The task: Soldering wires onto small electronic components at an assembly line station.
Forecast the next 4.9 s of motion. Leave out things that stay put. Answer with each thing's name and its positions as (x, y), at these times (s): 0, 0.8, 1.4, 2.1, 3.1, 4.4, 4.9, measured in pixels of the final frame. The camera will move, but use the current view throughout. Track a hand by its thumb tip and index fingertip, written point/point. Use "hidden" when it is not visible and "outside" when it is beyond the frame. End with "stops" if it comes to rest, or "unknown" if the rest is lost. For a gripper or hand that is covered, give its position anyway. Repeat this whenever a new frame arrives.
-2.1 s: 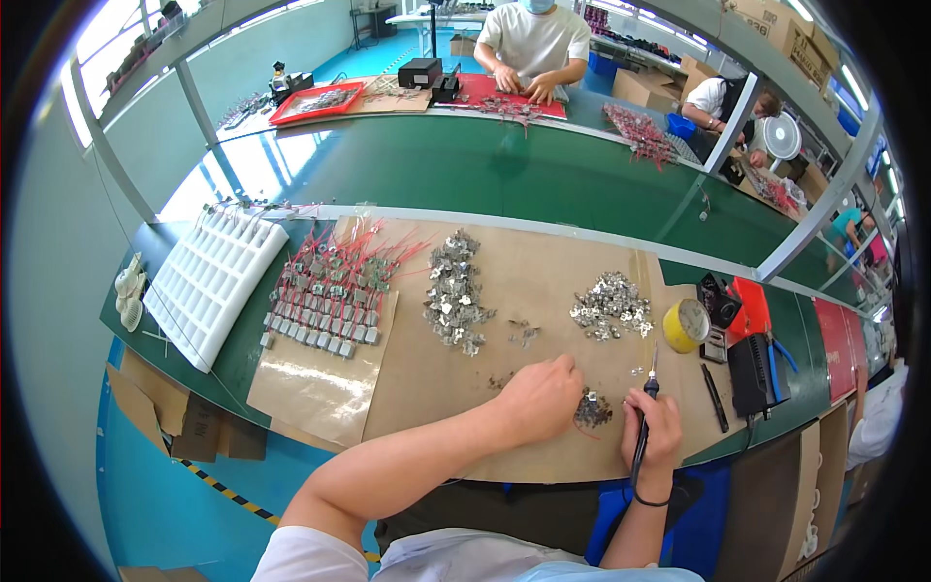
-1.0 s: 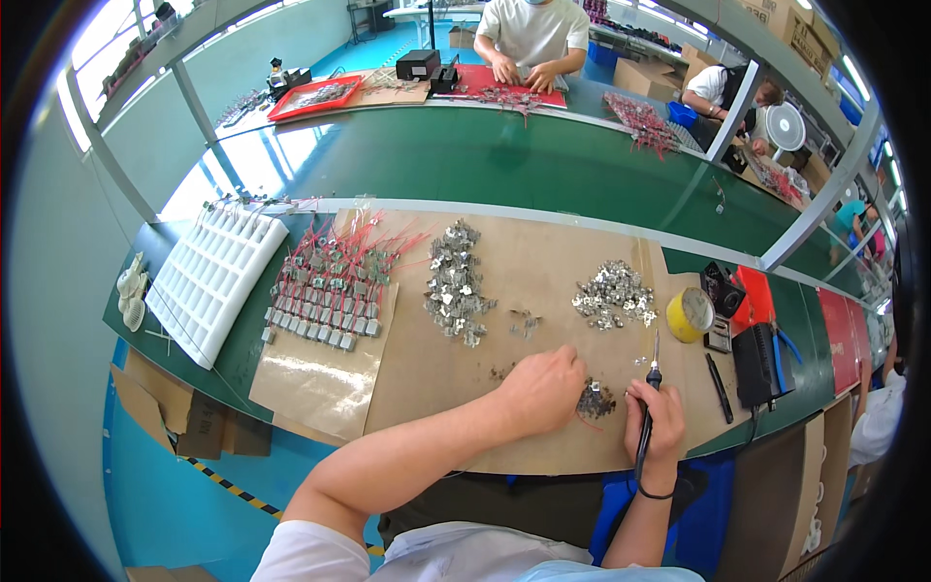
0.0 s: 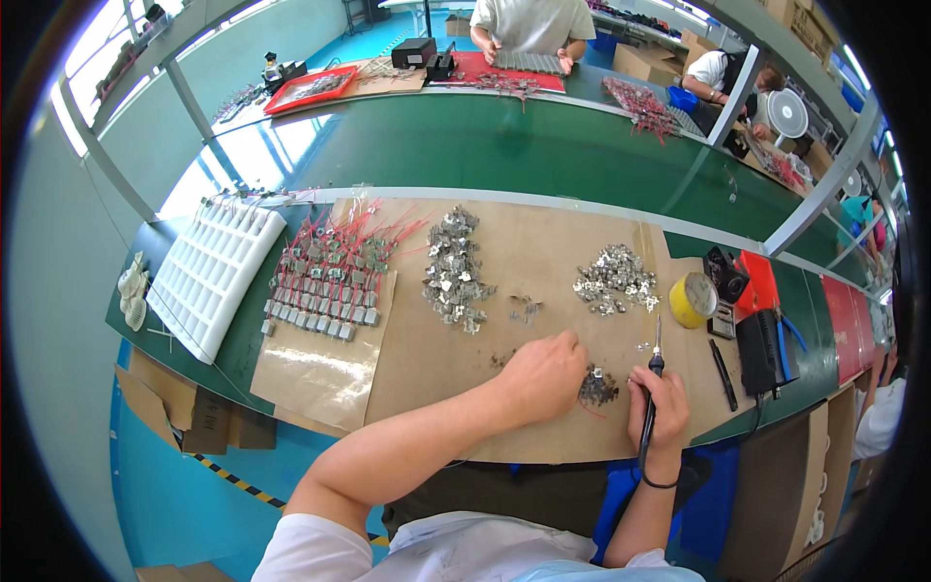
square metal contact plate: hidden hidden hidden (595, 366) (579, 351) hidden hidden
left hand: (581, 374)/(573, 368) (580, 374)/(572, 370) (581, 370)/(573, 366) (576, 367)/(570, 362) (566, 355)/(555, 348) (497, 291)/(486, 279) (613, 370)/(610, 363)

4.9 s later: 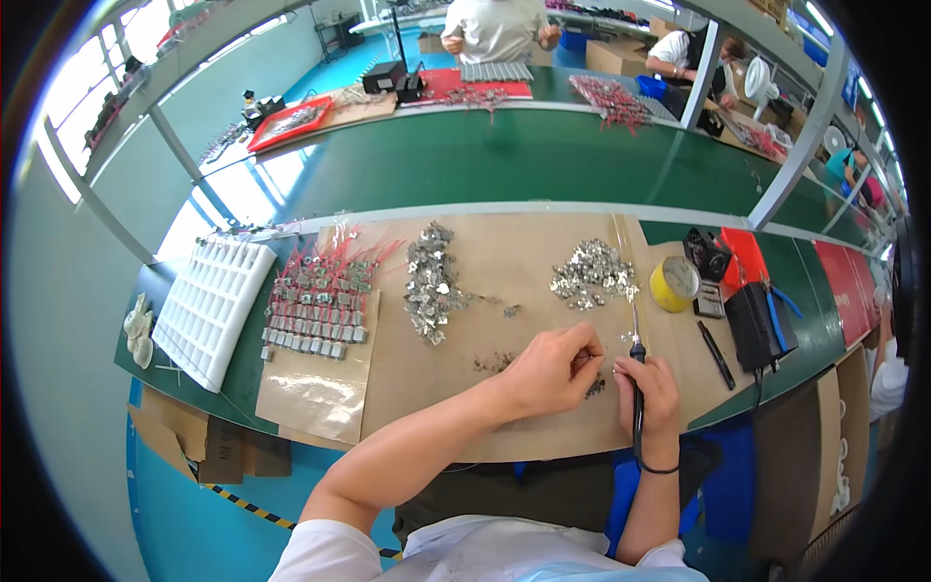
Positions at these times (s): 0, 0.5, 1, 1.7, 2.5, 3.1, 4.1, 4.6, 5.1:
black soldering iron: (639, 378) (640, 369) (637, 362) (638, 369) (653, 371) (659, 405) stops
right hand: (625, 374)/(624, 359) (623, 367)/(622, 349) (621, 362)/(622, 345) (620, 366)/(620, 352) (635, 364)/(644, 340) (651, 393)/(650, 380) stops

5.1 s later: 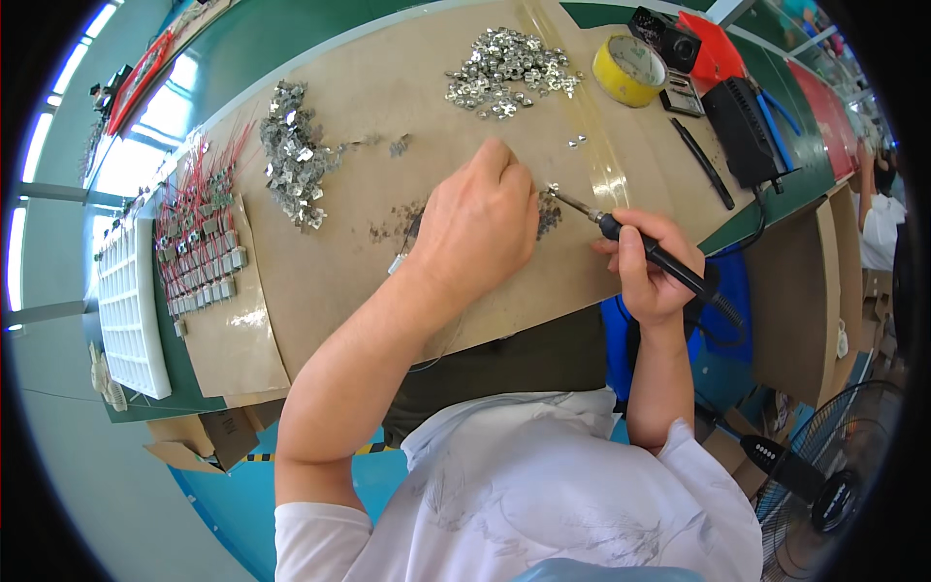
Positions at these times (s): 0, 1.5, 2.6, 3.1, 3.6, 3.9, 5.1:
black soldering iron: (640, 243) (650, 236) (645, 240) (643, 239) (643, 240) (641, 240) (716, 169)
black tweezers: (704, 163) (704, 163) (704, 163) (704, 163) (704, 163) (704, 163) (692, 143)
left hand: (527, 197)/(524, 193) (523, 220)/(518, 209) (525, 203)/(522, 197) stops
right hand: (622, 228)/(620, 213) (635, 220)/(630, 205) (636, 223)/(624, 209) (625, 223)/(620, 210) (625, 224)/(621, 210) (625, 226)/(619, 213) (693, 161)/(693, 139)

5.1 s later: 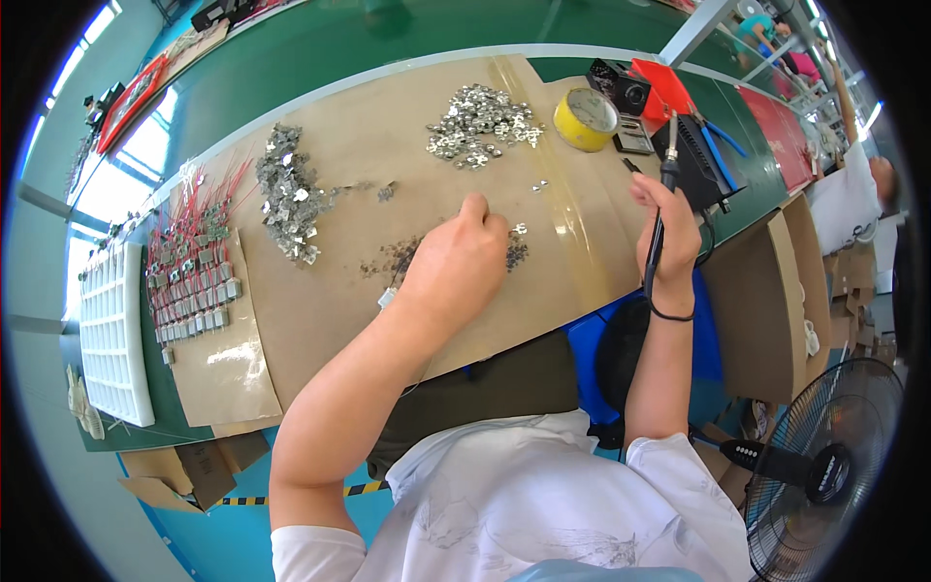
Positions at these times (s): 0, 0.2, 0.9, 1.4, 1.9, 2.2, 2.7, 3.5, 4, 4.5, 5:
black soldering iron: (665, 199) (670, 204) (668, 224) (624, 241) (631, 242) (629, 241) (631, 253) (597, 302) (593, 301) stops
black tweezers: (643, 179) (649, 191) (634, 216) (581, 236) (591, 241) (603, 233) (595, 232) (558, 262) stops
right hand: (644, 195)/(643, 176) (658, 195)/(659, 182) (646, 227)/(644, 206) (585, 250)/(595, 227) (587, 255)/(603, 229) (595, 250)/(605, 229) (597, 255)/(609, 243) (571, 288)/(575, 286) stops

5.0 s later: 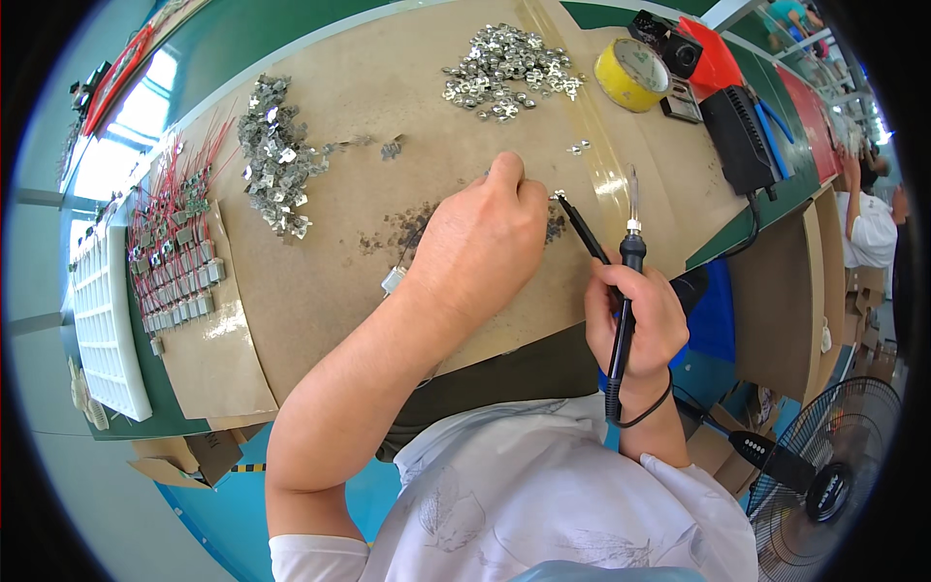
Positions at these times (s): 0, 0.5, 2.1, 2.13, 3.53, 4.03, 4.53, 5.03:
black soldering iron: (630, 284) (636, 283) (571, 174) (582, 175) (601, 177) (557, 178) (593, 182) (783, 162)
black tweezers: (591, 242) (594, 241) (683, 170) stops
small motor assembly with red wires: (400, 271) (401, 268) (406, 207) (407, 206) outside stops
small forked metal terminal: (557, 195) (557, 195) (519, 211) (520, 214) hidden hidden hidden hidden
left hand: (536, 213)/(526, 203) (536, 212)/(524, 203) (389, 254)/(369, 243) (378, 256)/(361, 248) (359, 214)/(345, 207) (341, 162)/(332, 161) (386, 122)/(364, 134) (400, 143)/(379, 187)
right hand: (605, 269)/(610, 265) (609, 266)/(615, 265) (563, 175)/(562, 148) (564, 173)/(567, 147) (577, 169)/(573, 154) (547, 184)/(538, 162) (573, 185)/(583, 166) (776, 149)/(788, 139)

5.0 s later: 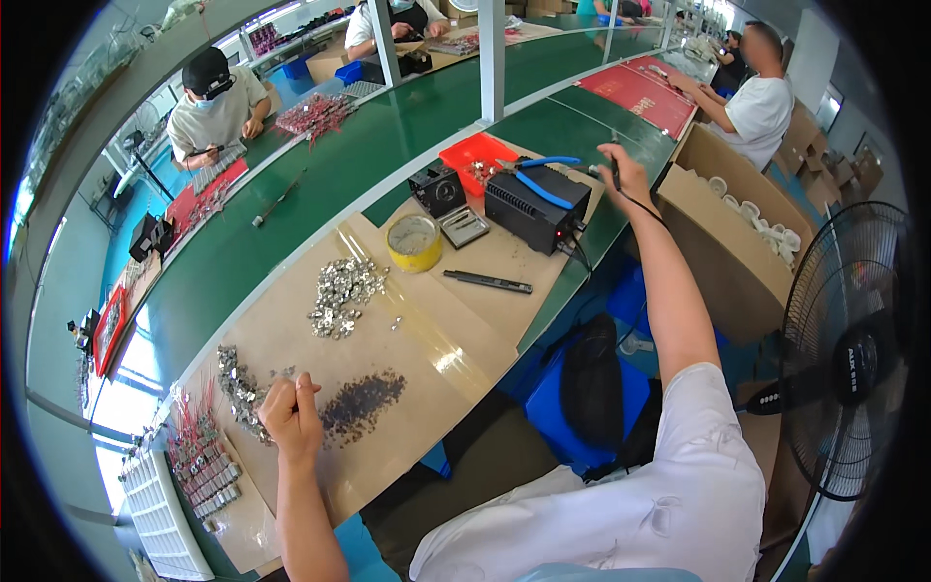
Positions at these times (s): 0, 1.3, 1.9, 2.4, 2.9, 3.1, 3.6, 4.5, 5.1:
black soldering iron: (612, 169) (504, 263) (417, 340) (418, 342) (412, 376) (415, 371) (406, 370) (405, 368) (413, 355)
small motor assembly with red wires: hidden (433, 321) (395, 398) (369, 393) (385, 418) (381, 412) (376, 399) (377, 397) (376, 391)
left hand: (300, 374)/(302, 402) (309, 358)/(343, 357) (366, 402)/(388, 404) (360, 418)/(362, 401) (369, 424)/(359, 419) (366, 412)/(354, 410) (363, 402)/(351, 402) (377, 412)/(374, 390) (381, 406)/(371, 401)
right hand: (600, 165)/(601, 146) (455, 288)/(472, 246) (394, 371)/(391, 342) (393, 375)/(388, 343) (403, 390)/(386, 384) (413, 389)/(390, 381) (407, 389)/(380, 379) (407, 383)/(379, 375) (413, 375)/(383, 366)

